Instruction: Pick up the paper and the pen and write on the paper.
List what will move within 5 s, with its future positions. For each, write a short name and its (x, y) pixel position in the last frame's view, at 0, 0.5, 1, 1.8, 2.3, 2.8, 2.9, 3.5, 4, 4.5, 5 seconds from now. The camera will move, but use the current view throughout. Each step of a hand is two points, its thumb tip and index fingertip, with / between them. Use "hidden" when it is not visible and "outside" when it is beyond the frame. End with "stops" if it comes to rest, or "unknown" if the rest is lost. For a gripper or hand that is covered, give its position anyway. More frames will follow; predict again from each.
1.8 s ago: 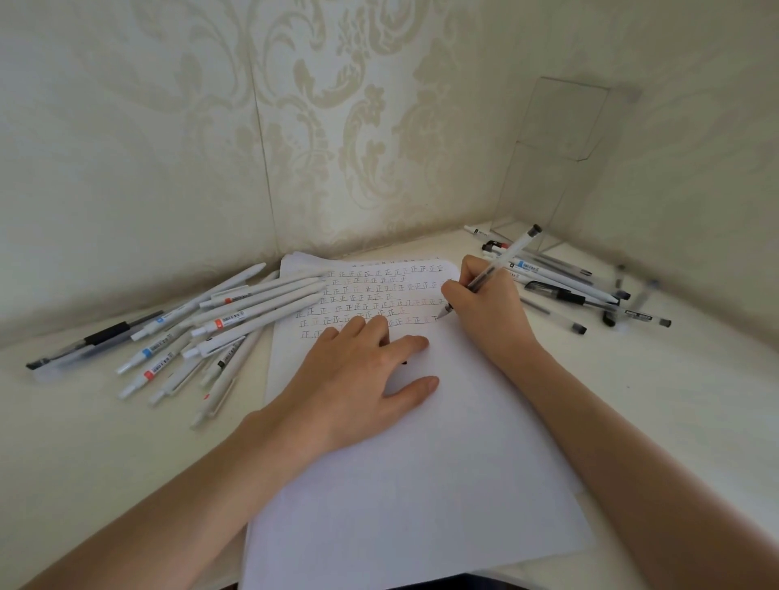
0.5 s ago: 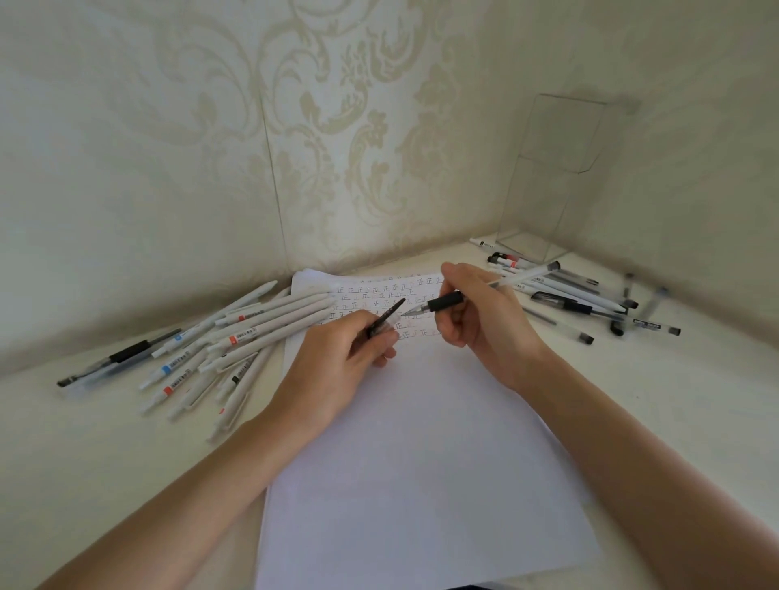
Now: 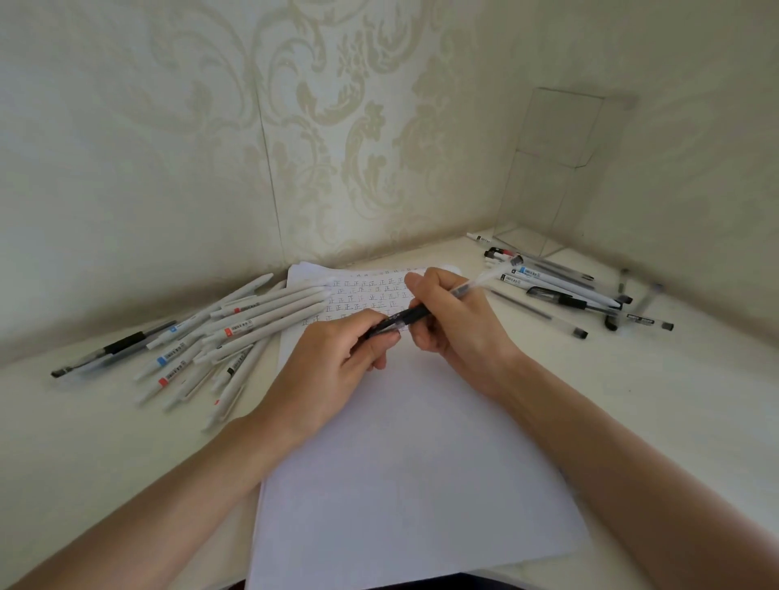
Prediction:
clear gel pen with black grip: (443, 300) (238, 230) (259, 303) stops
slim translucent pen: (548, 316) (548, 316) (504, 296) (387, 258) (428, 297) (543, 265) (521, 273) (496, 281) (497, 280) (498, 280) (506, 272)
black pen cap: (380, 327) (203, 242) (200, 322) stops
left hand: (398, 331)/(390, 350) (202, 246)/(201, 242) (401, 341)/(398, 309) (355, 296)/(353, 308) (394, 322)/(377, 336) (421, 335)/(406, 289) (451, 359)/(449, 306) (469, 371)/(472, 329) (470, 372)/(471, 330) (468, 374)/(471, 332) (407, 317)/(405, 308)
right hand: (405, 275)/(429, 309) (422, 270)/(423, 286) (529, 297)/(533, 283) (422, 270)/(429, 294) (398, 309)/(406, 309) (477, 255)/(486, 267) (461, 277)/(480, 284) (457, 297)/(477, 300) (458, 296)/(479, 300) (457, 297)/(479, 302) (479, 238)/(457, 274)

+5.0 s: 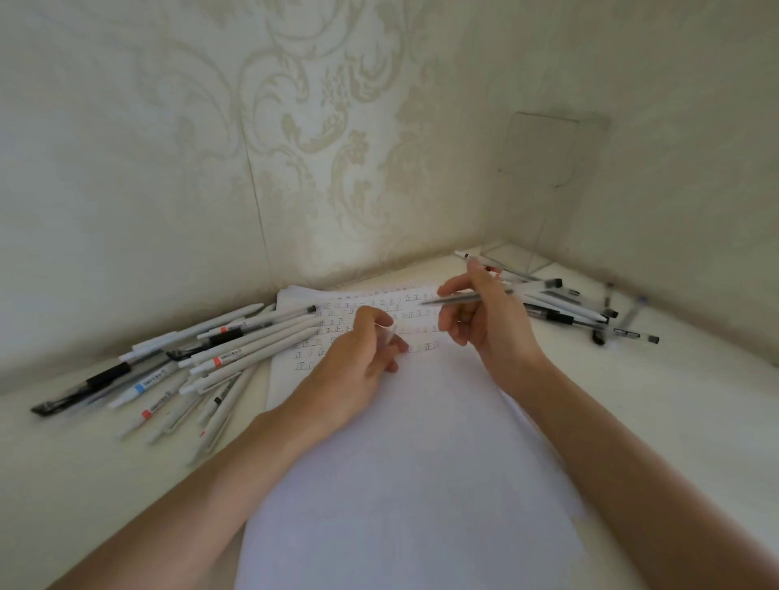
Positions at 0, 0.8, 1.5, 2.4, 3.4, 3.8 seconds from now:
slim translucent pen: (492, 292) (447, 313) (293, 269) (233, 322) stops
labeled gel pen with black grip: (585, 324) (585, 324) (585, 324) (591, 322) (422, 308) (425, 313)
black pen cap: (536, 311) (536, 311) (536, 311) (532, 315) (373, 325) (380, 346)
left hand: (396, 338)/(394, 329) (417, 351)/(395, 350) (273, 285)/(278, 272) (436, 384)/(429, 343) (377, 328)/(383, 312) (401, 336)/(396, 350)
right hand: (465, 258)/(445, 294) (421, 290)/(447, 317) (412, 283)/(410, 297) (551, 313)/(552, 302) (427, 280)/(417, 302) (389, 315)/(409, 329)

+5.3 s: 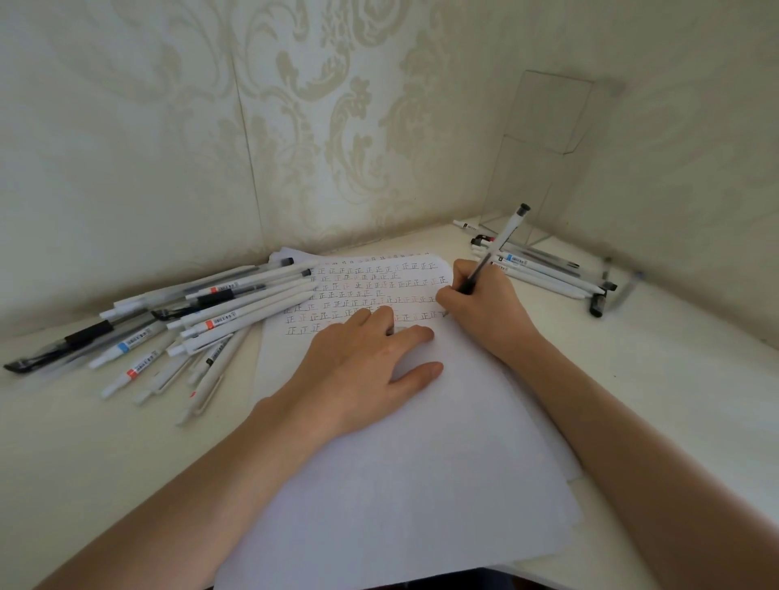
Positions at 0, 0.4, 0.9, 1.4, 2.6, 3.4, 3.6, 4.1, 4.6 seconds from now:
labeled gel pen with black grip: (487, 258) (487, 259) (481, 250) (501, 260) (264, 226) (187, 294) stops
black pen cap: hidden hidden hidden (406, 308) (203, 252) hidden hidden hidden hidden
white paper sheet with writing: (389, 408) (389, 408) (389, 408) (389, 408) (389, 408) (445, 406) (466, 412) (459, 403) (459, 403)
white retractable pen: (542, 280) (542, 280) (542, 280) (542, 280) (542, 280) (542, 280) (542, 280) (542, 284) (550, 249)
left hand: (443, 354)/(441, 318) (443, 353)/(441, 317) (439, 351)/(442, 313) (403, 316)/(388, 309) (221, 257)/(232, 245) (324, 318)/(325, 303) (311, 315)/(313, 305) (407, 330)/(398, 312) (399, 320)/(374, 293)
right hand: (445, 294)/(465, 297) (444, 292)/(461, 297) (447, 291)/(464, 294) (462, 231)/(457, 268) (408, 256)/(405, 275) (419, 329)/(402, 300) (440, 331)/(422, 302) (541, 284)/(545, 275) (556, 286)/(522, 222)

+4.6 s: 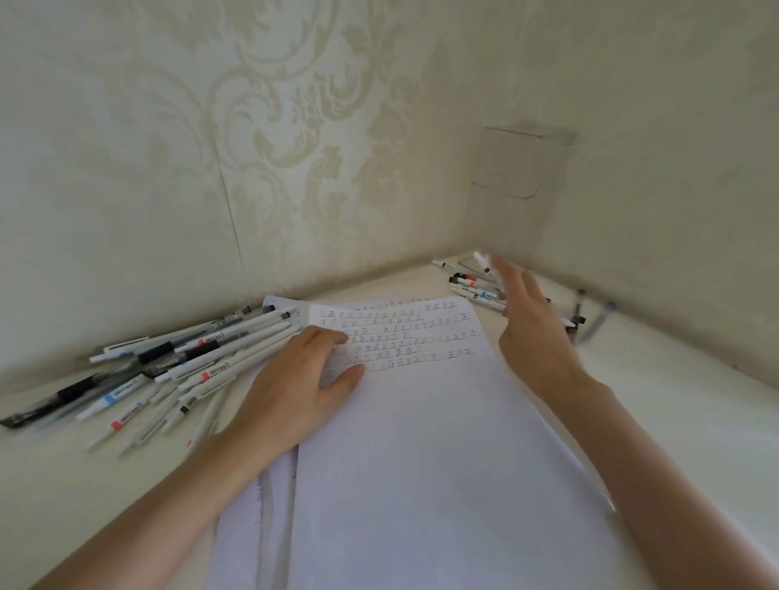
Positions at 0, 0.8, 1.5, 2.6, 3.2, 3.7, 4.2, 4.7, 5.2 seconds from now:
white retractable pen: (511, 288) (457, 299) (384, 325) (376, 332) (407, 326) (338, 354) (312, 357) (216, 327) (204, 338)
left hand: (367, 363)/(349, 336) (350, 410)/(327, 346) (345, 397)/(326, 345) (344, 401)/(328, 347) (335, 395)/(323, 350) (344, 427)/(351, 358) (336, 409)/(320, 369) (251, 332)/(252, 328) (370, 424)/(375, 365)
right hand: (521, 323)/(485, 264) (431, 289)/(434, 291) (341, 348)/(362, 351) (332, 356)/(349, 359) (337, 317)/(357, 331) (351, 324)/(340, 302) (323, 331)/(311, 306) (352, 321)/(337, 310) (509, 305)/(498, 296)

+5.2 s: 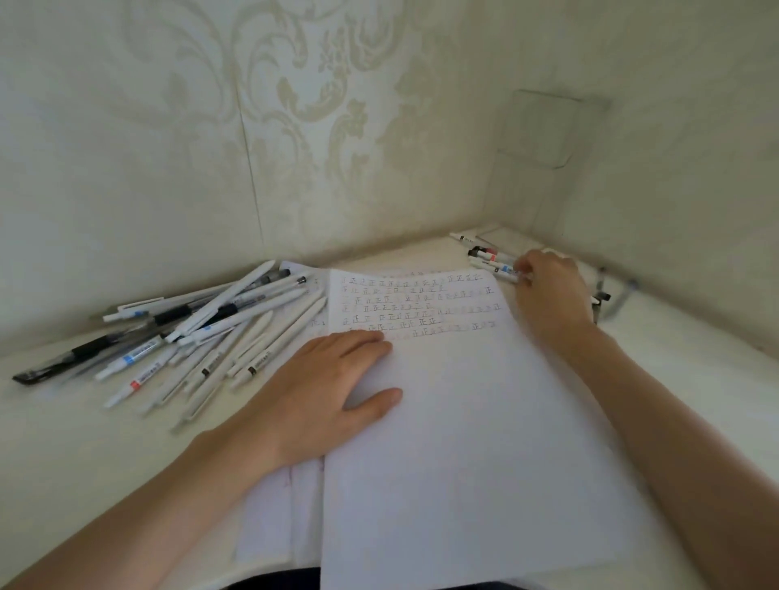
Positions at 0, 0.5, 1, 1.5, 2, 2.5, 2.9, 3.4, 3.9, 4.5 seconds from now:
white retractable pen: (536, 282) (539, 265) (522, 278) (422, 283) (413, 301) (414, 300) (412, 301) (401, 322) (378, 333) (231, 287)
left hand: (399, 391)/(398, 333) (386, 368)/(350, 314) (399, 370)/(352, 314) (392, 364)/(346, 320) (388, 365)/(344, 324) (387, 366)/(344, 324) (387, 366)/(346, 321) (408, 397)/(378, 290) (398, 393)/(399, 337) (250, 318)/(253, 287)
right hand: (532, 279)/(519, 270) (512, 243)/(511, 247) (430, 262)/(465, 268) (362, 274)/(380, 296) (370, 317)/(395, 320) (374, 316)/(399, 319) (371, 320)/(395, 322) (408, 302)/(388, 273) (381, 289)/(370, 267) (382, 284)/(376, 261)

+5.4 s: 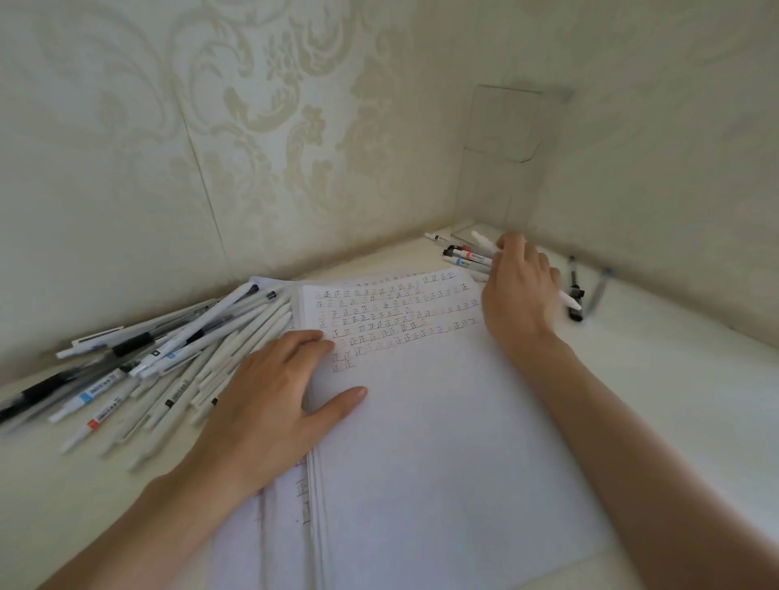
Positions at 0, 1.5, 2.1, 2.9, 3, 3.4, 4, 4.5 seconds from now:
white retractable pen with blue label: (526, 270) (428, 305) (407, 300) (405, 303) (404, 301) (404, 296) (410, 306) (348, 356)
left hand: (364, 390)/(336, 342) (378, 451)/(394, 408) (379, 446)/(397, 400) (380, 446)/(397, 400) (380, 445)/(397, 401) (379, 448)/(400, 399) (377, 452)/(351, 403) (369, 438)/(378, 395)
right hand: (504, 258)/(504, 247) (361, 328)/(384, 331) (362, 331)/(386, 332) (360, 335)/(381, 337) (360, 336)/(383, 336) (364, 330)/(389, 332) (387, 317)/(359, 268) (355, 319)/(331, 283)

